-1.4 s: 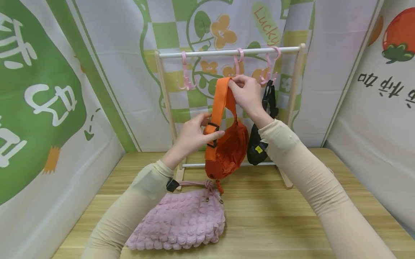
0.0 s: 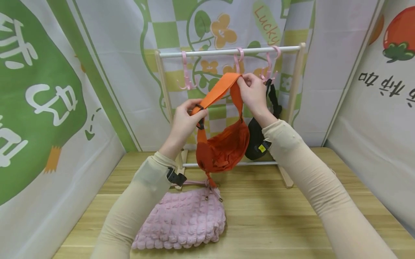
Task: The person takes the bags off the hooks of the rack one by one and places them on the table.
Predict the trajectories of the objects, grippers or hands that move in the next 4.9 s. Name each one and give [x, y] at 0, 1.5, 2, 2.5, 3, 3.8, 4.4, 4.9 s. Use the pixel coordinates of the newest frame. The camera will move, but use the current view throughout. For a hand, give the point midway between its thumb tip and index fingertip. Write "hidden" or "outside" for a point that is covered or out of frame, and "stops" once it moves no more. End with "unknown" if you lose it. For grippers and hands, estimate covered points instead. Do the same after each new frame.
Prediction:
orange waist bag: [224, 149] [226, 156] [226, 158] [230, 154] [231, 157] [232, 162] [237, 161] [238, 162]
left hand: [201, 106] [195, 96] [193, 97] [193, 98] [193, 101] [194, 112] [197, 120] [194, 122]
right hand: [231, 80] [237, 91] [244, 96] [250, 98] [254, 105] [261, 120] [267, 120] [269, 123]

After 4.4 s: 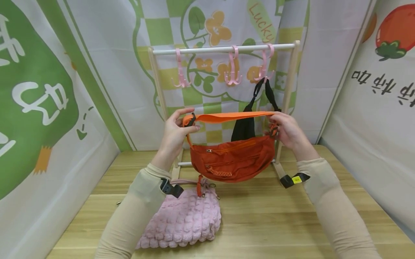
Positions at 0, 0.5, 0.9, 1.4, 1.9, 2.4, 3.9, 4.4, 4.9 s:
orange waist bag: [232, 160] [233, 161] [233, 157] [234, 157] [235, 158] [235, 162] [251, 175] [254, 183] [254, 191]
left hand: [192, 118] [189, 121] [185, 119] [184, 119] [184, 120] [185, 128] [201, 141] [204, 151] [204, 157]
right hand: [262, 118] [264, 121] [269, 120] [273, 122] [275, 125] [276, 130] [288, 138] [289, 147] [286, 156]

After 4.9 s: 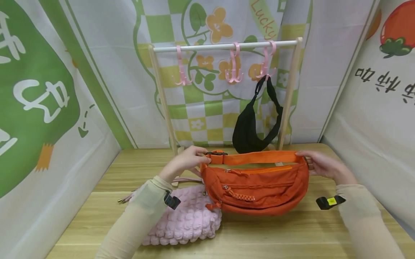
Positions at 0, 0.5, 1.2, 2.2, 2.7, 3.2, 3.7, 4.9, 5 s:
orange waist bag: [255, 189] [254, 194] [253, 201] [252, 205] stops
left hand: [205, 156] [205, 163] [206, 168] [206, 176] [206, 177] [205, 177] [206, 176] stops
right hand: [288, 155] [283, 163] [282, 172] [278, 175] [277, 178] [278, 178] [279, 178] [280, 176] [280, 174]

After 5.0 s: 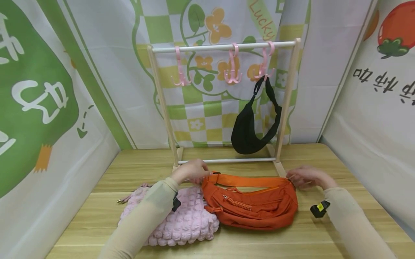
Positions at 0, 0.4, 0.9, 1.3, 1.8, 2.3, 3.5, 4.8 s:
left hand: [205, 173] [205, 168] [206, 152] [205, 143] [208, 134] [212, 124] [219, 110] [224, 106]
right hand: [279, 175] [282, 166] [281, 155] [281, 145] [287, 130] [289, 116] [285, 87] [278, 68]

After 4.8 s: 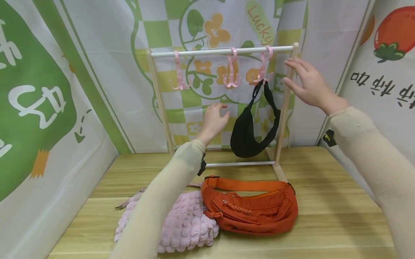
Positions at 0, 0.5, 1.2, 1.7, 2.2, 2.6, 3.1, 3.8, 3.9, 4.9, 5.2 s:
left hand: [223, 110] [226, 111] [229, 113] [232, 113] [233, 112] [236, 111] [241, 109] [243, 112] [242, 112] [237, 106] [236, 103]
right hand: [277, 72] [274, 67] [269, 62] unknown

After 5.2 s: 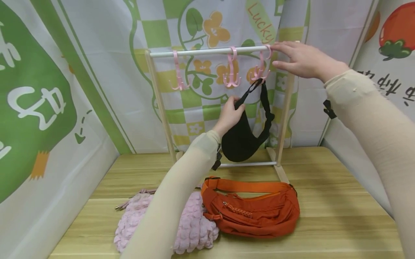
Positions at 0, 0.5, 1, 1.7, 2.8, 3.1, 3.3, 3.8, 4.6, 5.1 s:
black crescent bag: [240, 142] [241, 139] [243, 137] [244, 131] [245, 125] [245, 122] [246, 121] [246, 122] [246, 123] [246, 119]
left hand: [236, 103] [237, 97] [238, 89] [239, 77] [243, 68] [245, 65] [245, 64] [246, 63] [249, 66] [250, 58]

